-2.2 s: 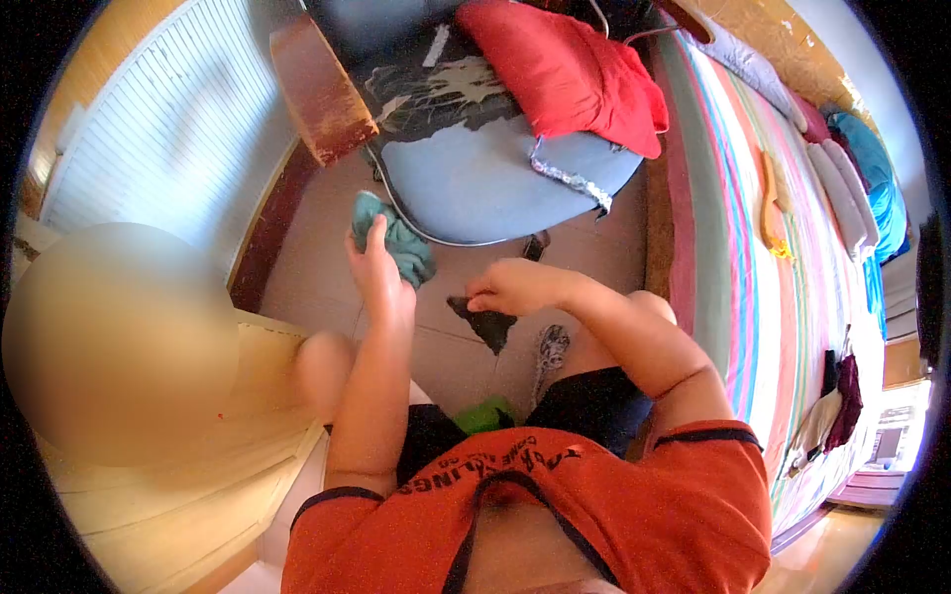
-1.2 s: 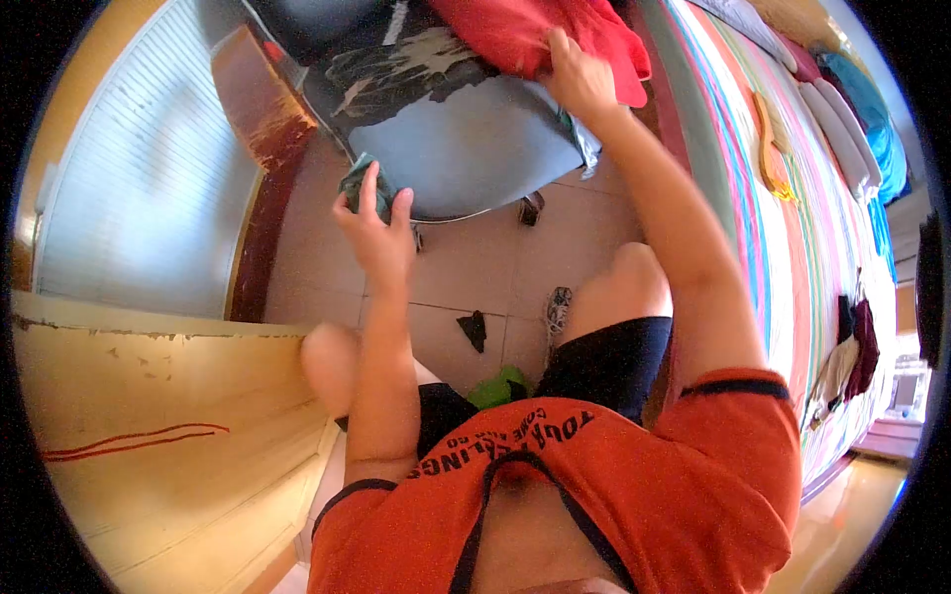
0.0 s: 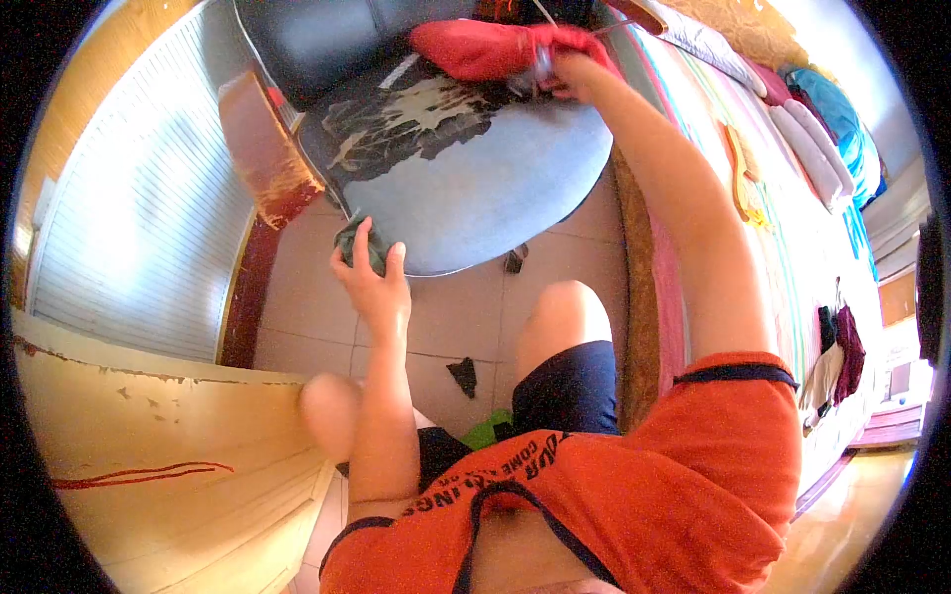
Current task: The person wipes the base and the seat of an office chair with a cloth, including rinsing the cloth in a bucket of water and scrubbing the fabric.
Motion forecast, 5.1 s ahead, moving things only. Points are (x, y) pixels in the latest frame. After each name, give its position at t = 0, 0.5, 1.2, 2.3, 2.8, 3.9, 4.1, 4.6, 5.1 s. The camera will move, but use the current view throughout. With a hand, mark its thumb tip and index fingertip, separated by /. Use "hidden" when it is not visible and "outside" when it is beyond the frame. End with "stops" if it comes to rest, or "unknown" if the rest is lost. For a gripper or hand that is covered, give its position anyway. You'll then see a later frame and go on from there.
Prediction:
green cleaning cloth: (360, 245) (362, 247) (361, 247) (385, 285) (329, 266) (665, 259) (573, 177) (581, 149) (592, 111)
red apron with patterned straps: (505, 49) (526, 32) (507, 37) (758, 169) (784, 219) (732, 140) (740, 178) (724, 230) (776, 160)
worn black office chair: (453, 151) (447, 150) (439, 155) (473, 164) (505, 160) (620, 246) stops
left hand: (398, 247)/(367, 224) (399, 249)/(369, 225) (401, 250)/(369, 226) (378, 248)/(357, 251) (320, 210)/(297, 186) (683, 169)/(659, 135) (568, 70)/(566, 51) (649, 43)/(648, 15) (570, 58)/(564, 58)
right hand: (532, 68)/(532, 76) outside (500, 41)/(501, 41) (834, 145)/(826, 125) (854, 223)/(849, 207) (813, 25)/(808, 30) (835, 85)/(814, 55) (832, 199)/(809, 125) unknown

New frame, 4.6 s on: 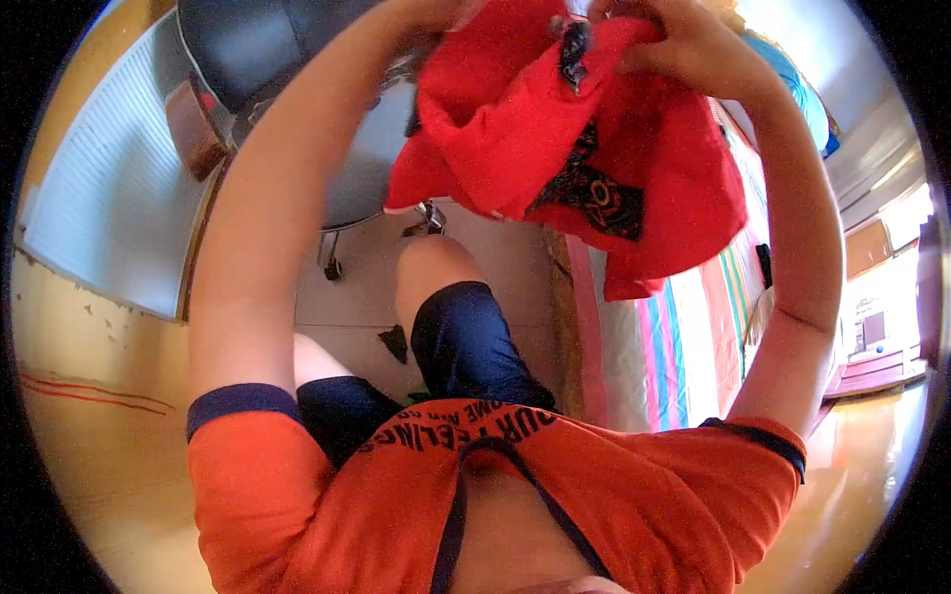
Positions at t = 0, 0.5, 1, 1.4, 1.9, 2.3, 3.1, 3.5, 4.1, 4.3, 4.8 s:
green cleaning cloth: (426, 98) (418, 64) (286, 249) (281, 256) (310, 248) (314, 253) (304, 246) (310, 250) (305, 251) (307, 251) (298, 249)
red apron with patterned straps: (572, 141) (632, 77) (684, 237) (666, 221) stops
worn black office chair: (349, 134) (349, 134) (349, 134) (295, 119) (314, 97) (325, 101) (322, 117) (326, 122) (330, 125) (329, 122) (325, 113)
wrinkled clear packing tape: (329, 92) (329, 92) (329, 92) (329, 92) (332, 91) (321, 98) (311, 93) (304, 101) (316, 100) (312, 96) (321, 93)
left hand: (477, 3)/outside (389, 29)/(395, 31) (260, 185)/(260, 187) (279, 183)/(262, 196) (296, 181)/(287, 178) (293, 190)/(292, 183) (294, 177)/(289, 174) (293, 176)/(288, 178) (292, 179)/(283, 181) stops
right hand: (632, 61)/(576, 5) (775, 45)/(774, 26) (764, 270)/(769, 273) (385, 114)/(389, 97) (350, 81)/(362, 89) (265, 174)/(276, 179) (343, 278)/(353, 273) (320, 123)/(337, 87) (310, 149)/(316, 147) (319, 112)/(325, 97) (279, 95)/(280, 103)

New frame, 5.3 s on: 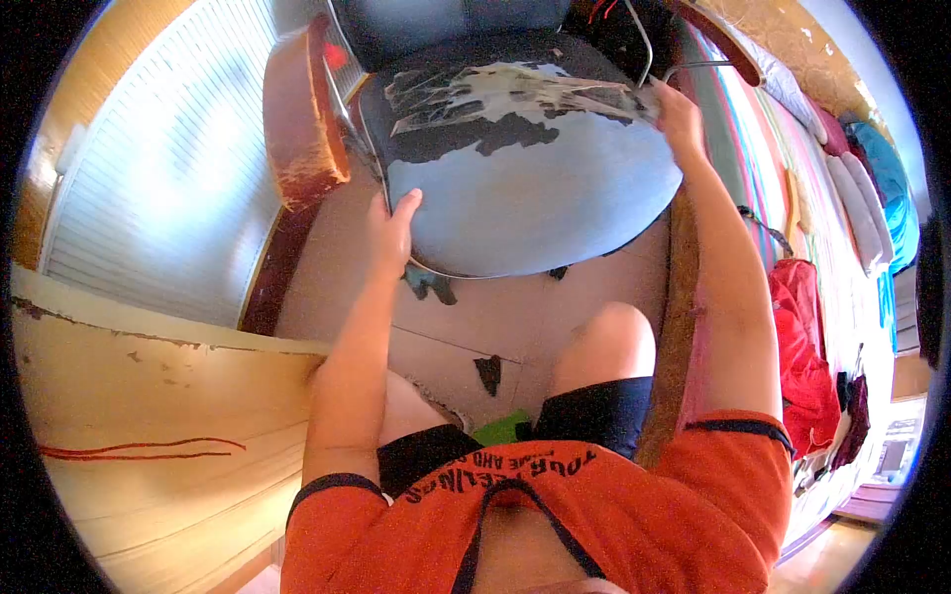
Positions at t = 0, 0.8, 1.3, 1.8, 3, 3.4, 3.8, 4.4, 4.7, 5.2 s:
green cleaning cloth: (428, 282) (418, 277) (433, 280) hidden (482, 348) (429, 310) (503, 208) (474, 229) (489, 225) (433, 249)
wrinkled clear packing tape: (513, 94) (506, 96) (467, 132) (444, 255) (394, 244) (363, 232) (251, 471) (327, 507) (374, 515) hidden
left hand: (415, 190)/(408, 189) (400, 186)/(392, 186) (410, 192)/(400, 190) (419, 192)/(398, 183) (433, 268)/(435, 253) (357, 258)/(397, 244) (257, 470)/(257, 454) (305, 537)/(287, 535) (272, 452)/(275, 452) (348, 309)/(325, 277)
right hand: (653, 97)/(653, 88) (607, 100)/(612, 86) (465, 221)/(455, 206) (524, 399)/(535, 388) (424, 262)/(401, 228) (442, 322)/(445, 280) (536, 175)/(492, 167) (498, 197)/(471, 194) (518, 202)/(492, 193) (464, 225)/(445, 212)

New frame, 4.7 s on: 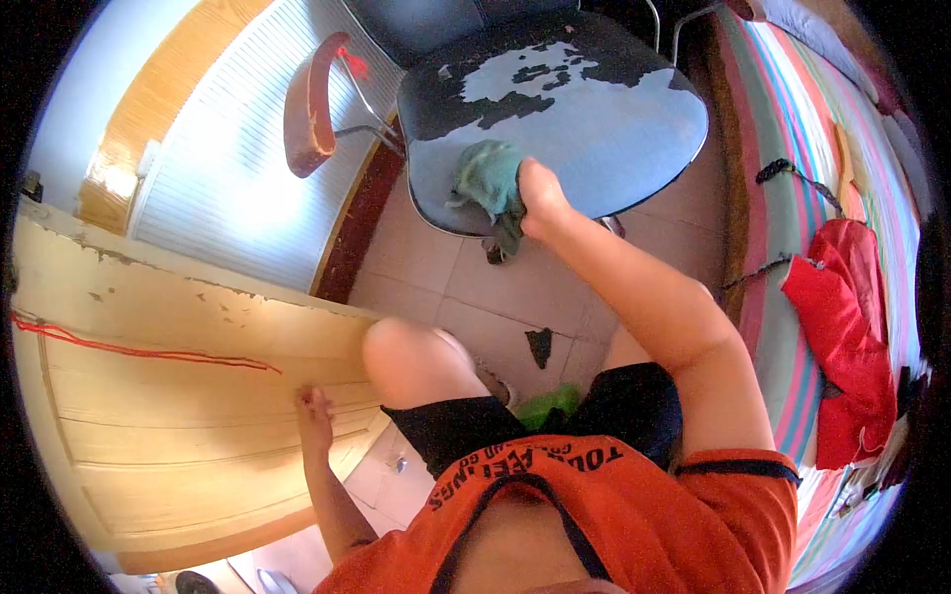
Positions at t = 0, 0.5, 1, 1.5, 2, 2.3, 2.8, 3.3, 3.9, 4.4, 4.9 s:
green cleaning cloth: (489, 187) (435, 209) (430, 161) (432, 153) (430, 150) (407, 170) (389, 221) (450, 275) (471, 320) (474, 314) (477, 306)
small clear tape strip: (444, 71) (444, 71) (447, 73) (567, 27) (744, 118) (689, 138) (580, 185) (476, 235) (518, 286) (539, 272) (531, 312)
left hand: (315, 393)/(320, 397) (360, 257)/(348, 236) (446, 173)/(426, 153) (452, 170)/(434, 140) (450, 156)/(430, 140) (399, 151)/(385, 156) (385, 189)/(386, 209) (463, 240)/(464, 235) (499, 298)/(514, 261) (514, 286)/(520, 283) (530, 299)/(532, 293)
right hand: (513, 164)/(489, 159) (455, 185)/(446, 179) (449, 69)/(438, 64) (619, 8)/(615, 12) (769, 39)/(753, 35) (460, 259)/(453, 256) (463, 252)/(460, 250) (501, 233)/(489, 208) (543, 83)/(546, 76) (546, 69)/(551, 65) (552, 62)/(553, 62)

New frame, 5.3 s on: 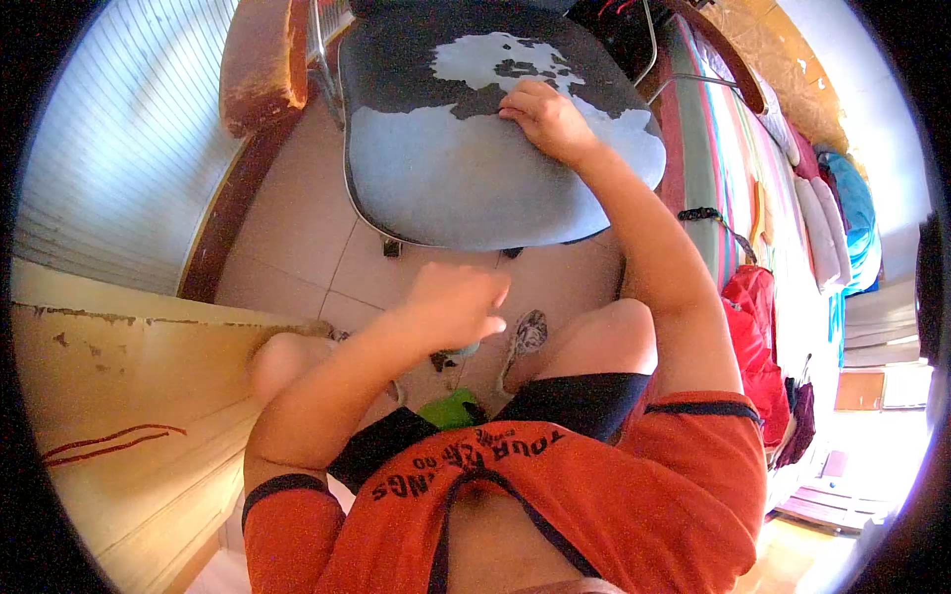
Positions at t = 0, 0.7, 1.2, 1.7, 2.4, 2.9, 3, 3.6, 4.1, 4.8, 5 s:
green cleaning cloth: (455, 355) (380, 275) (375, 279) (403, 291) (444, 308) (446, 302) (448, 303) (418, 273) (411, 289) (421, 263) (434, 261)
small black leather flake: hidden hidden (489, 105) (483, 108) (493, 100) (509, 139) (520, 126) (449, 219) (449, 251) (450, 293) (450, 302)
left hand: (486, 323)/(486, 305) (459, 266)/(453, 208) (458, 267)/(454, 211) (464, 263)/(455, 211) (466, 266)/(458, 216) (468, 258)/(459, 212) (470, 259)/(459, 213) (429, 208)/(437, 193) (381, 201)/(403, 199) (384, 174)/(401, 173) (399, 178)/(415, 176)
right hand: (506, 116)/(504, 100) (474, 124)/(473, 106) (543, 69)/(536, 63) (487, 117)/(484, 104) (497, 97)/(494, 91) (523, 128)/(522, 122) (529, 119)/(537, 118) (474, 232)/(470, 216) (460, 339)/(461, 324) (492, 326)/(494, 311) (501, 283)/(507, 271)

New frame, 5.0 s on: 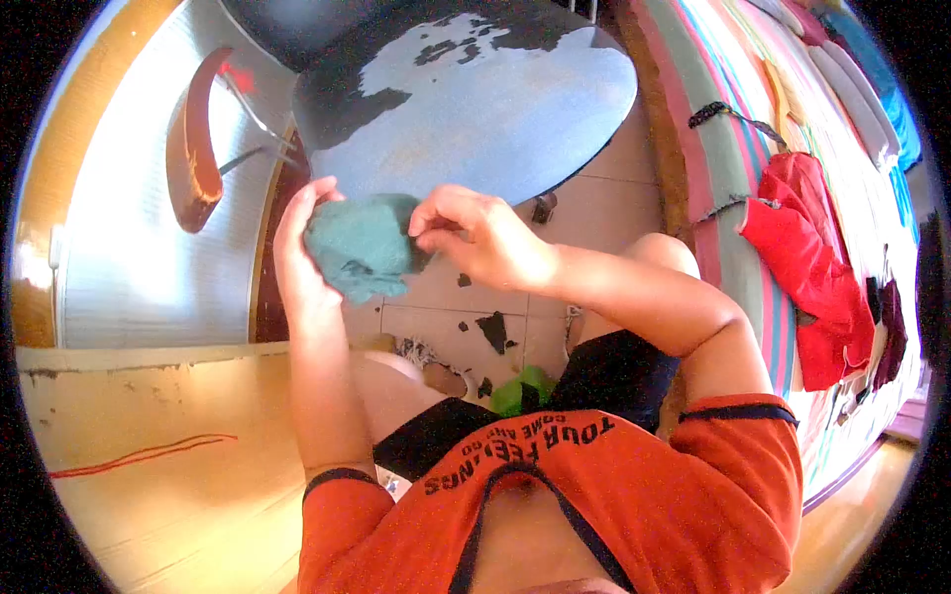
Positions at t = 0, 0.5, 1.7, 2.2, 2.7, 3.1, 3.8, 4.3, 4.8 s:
green cleaning cloth: (364, 245) (362, 223) (411, 270) (428, 238) (369, 180) (519, 100) (467, 277) (475, 233) (474, 230)
left hand: (301, 192)/(323, 184) (301, 178)/(322, 170) (415, 224)/(411, 215) (347, 196)/(371, 197) (354, 203)/(349, 202) (369, 212)/(359, 218) (370, 260)/(361, 254) (389, 168)/(377, 170) (377, 112)/(382, 101)
right hand: (423, 245)/(421, 232) (424, 230)/(425, 221) (436, 211)/(426, 167) (431, 204)/(427, 152) (415, 206)/(387, 193) (497, 126)/(487, 106) (446, 274)/(449, 258) (434, 207)/(454, 201) (437, 202)/(455, 196)

